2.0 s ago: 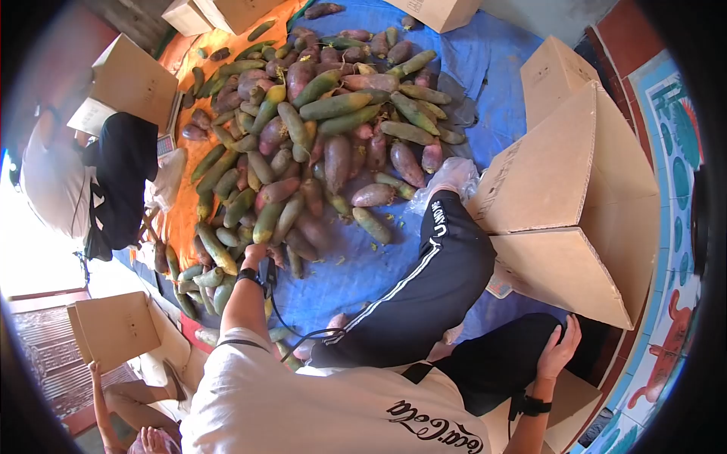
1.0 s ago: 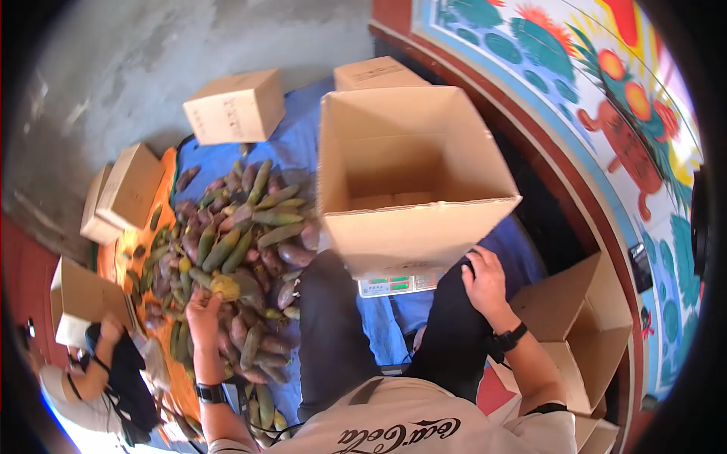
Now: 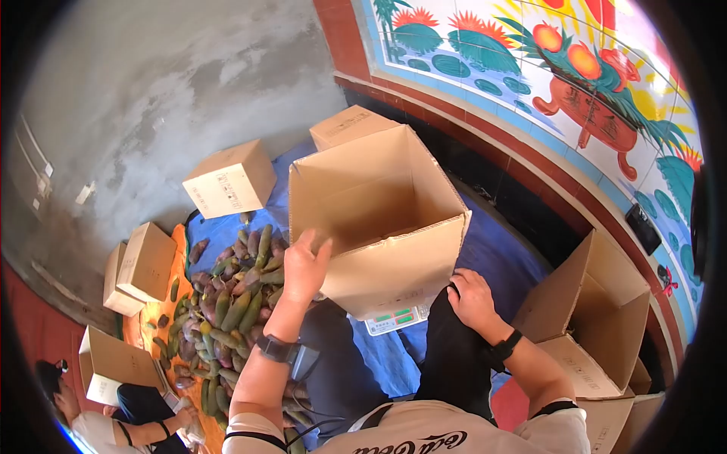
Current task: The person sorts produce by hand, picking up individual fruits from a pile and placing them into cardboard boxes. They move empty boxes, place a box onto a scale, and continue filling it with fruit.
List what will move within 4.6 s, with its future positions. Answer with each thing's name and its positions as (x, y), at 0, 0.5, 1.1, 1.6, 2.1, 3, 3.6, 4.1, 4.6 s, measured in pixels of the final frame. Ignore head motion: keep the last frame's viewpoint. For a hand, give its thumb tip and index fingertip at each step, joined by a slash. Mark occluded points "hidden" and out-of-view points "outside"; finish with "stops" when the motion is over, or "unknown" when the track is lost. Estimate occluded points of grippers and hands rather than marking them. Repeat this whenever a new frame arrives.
left hand: (329, 241)/(322, 238) (330, 263)/(310, 238) (321, 299)/(290, 284) (320, 297)/(291, 284) (325, 296)/(295, 279) (315, 295)/(289, 282) unknown

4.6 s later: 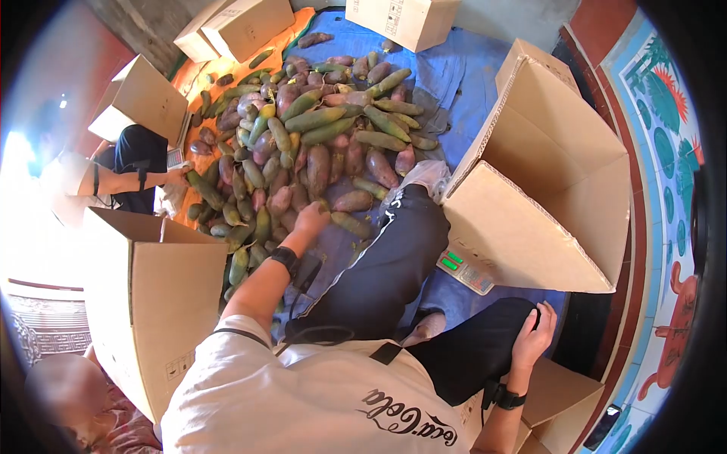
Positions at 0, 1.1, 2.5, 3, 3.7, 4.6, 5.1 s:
green oblong fruit: hidden hidden (241, 242) (291, 198) (534, 177) hidden hidden
left hand: (328, 212)/(320, 206) (290, 227)/(285, 225) (236, 255)/(235, 256) (275, 191)/(278, 203) (538, 154)/(520, 166) (376, 129)/(371, 126) (303, 202)/(296, 200)

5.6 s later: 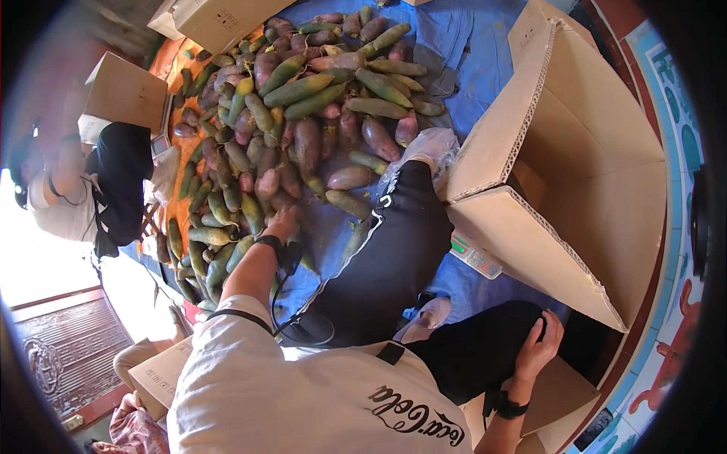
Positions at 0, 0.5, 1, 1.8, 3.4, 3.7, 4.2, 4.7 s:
long green fruit: hidden hidden (289, 180) (518, 71) hidden hidden hidden hidden
left hand: (294, 224)/(294, 209) (292, 231)/(293, 222) (299, 224)/(294, 207) (434, 23)/(401, 16) (317, 205)/(312, 194) (298, 220)/(293, 207) (302, 221)/(298, 214) (303, 245)/(299, 245)

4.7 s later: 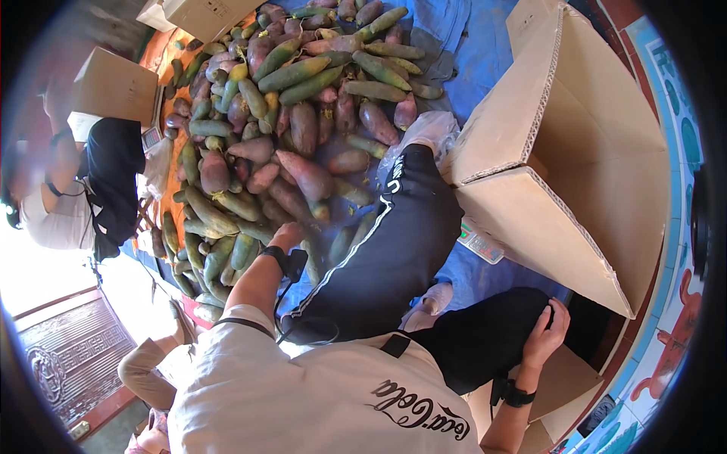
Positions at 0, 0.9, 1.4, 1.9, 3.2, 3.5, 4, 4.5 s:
small dark green fruit: hidden hidden hidden hidden (581, 142) (600, 193) (599, 206) (609, 222)
open cardboard box: (554, 393) (554, 393) (554, 393) (554, 393) (554, 393) (542, 432) (506, 435) (525, 439)
left hand: (301, 233)/(298, 233) (328, 232)/(331, 229) (300, 216)/(307, 210) (273, 128)/(281, 128) (596, 160)/(583, 137) (608, 211)/(600, 188) (609, 223)/(602, 196) (614, 235)/(608, 212)
right hand: (551, 308)/(553, 301) (550, 304)/(552, 297) (545, 304)/(552, 300) (543, 308)/(548, 308) (541, 401)/(561, 399) (529, 406)/(555, 415) outside (532, 431)/(536, 431)

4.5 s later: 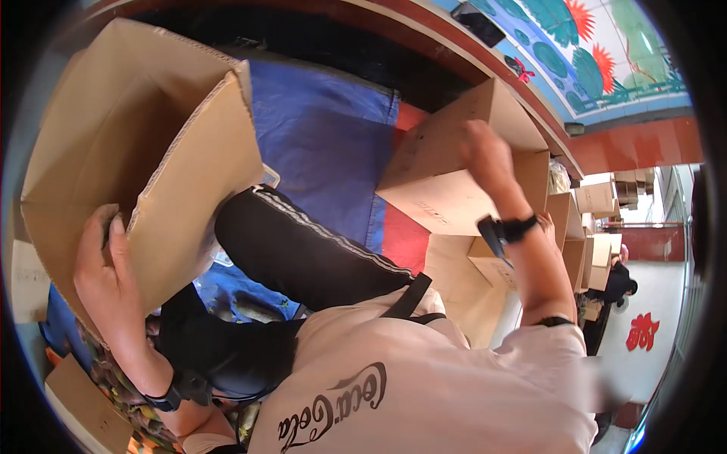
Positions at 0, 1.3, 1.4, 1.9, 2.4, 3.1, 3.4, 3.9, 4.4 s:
small dark green fruit: (107, 225) (109, 240) (108, 243) hidden hidden hidden (122, 250) hidden hidden
empty cardboard box: (534, 244) (534, 244) (534, 244) (534, 244) (553, 263) (544, 240) (507, 175) (411, 143) (460, 91)
left hand: (109, 222)/(107, 211) (120, 244)/(108, 228) (118, 244)/(107, 231) (109, 240)/(95, 225) (106, 241)/(94, 229) (127, 236)/(115, 232) (141, 241)/(117, 231) (152, 255)/(118, 253) (126, 311)/(80, 325)
right hand: (463, 139)/(465, 131) (457, 316)/(453, 311) (460, 299)/(458, 297) (462, 361)/(461, 360) (544, 267)/(558, 262) (538, 203)/(540, 211) (501, 141)/(502, 145) (428, 141)/(420, 120) (454, 159)/(453, 146)

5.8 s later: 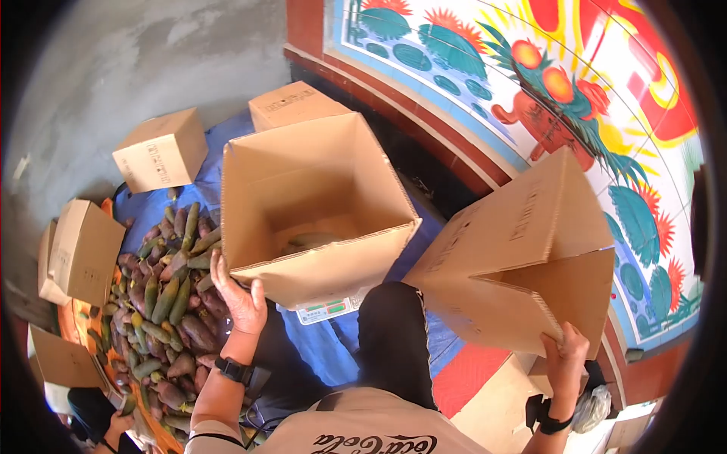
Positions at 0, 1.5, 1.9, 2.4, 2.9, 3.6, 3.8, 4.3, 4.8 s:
empty cardboard box: (523, 259) (330, 49) (297, 64) (299, 68) (292, 77) (320, 93) stops
empty cardboard box: outside outside outside outside outside outside outside outside (502, 444)
left hand: (259, 278)/(220, 256) (249, 295)/(219, 263) (255, 296)/(238, 265) (253, 294)/(243, 272) (252, 296)/(237, 264) (243, 324)/(210, 289) (242, 321)/(210, 290) (253, 317)/(222, 287) (258, 316)/(225, 284)
right hand: (544, 339)/(556, 334) (400, 44)/(409, 32) (347, 46)/(354, 36) (316, 69)/(318, 68) (312, 87)/(317, 90) (438, 187)/(435, 186) (450, 241)/(447, 238) (495, 314)/(501, 303) (559, 394)/(568, 391)

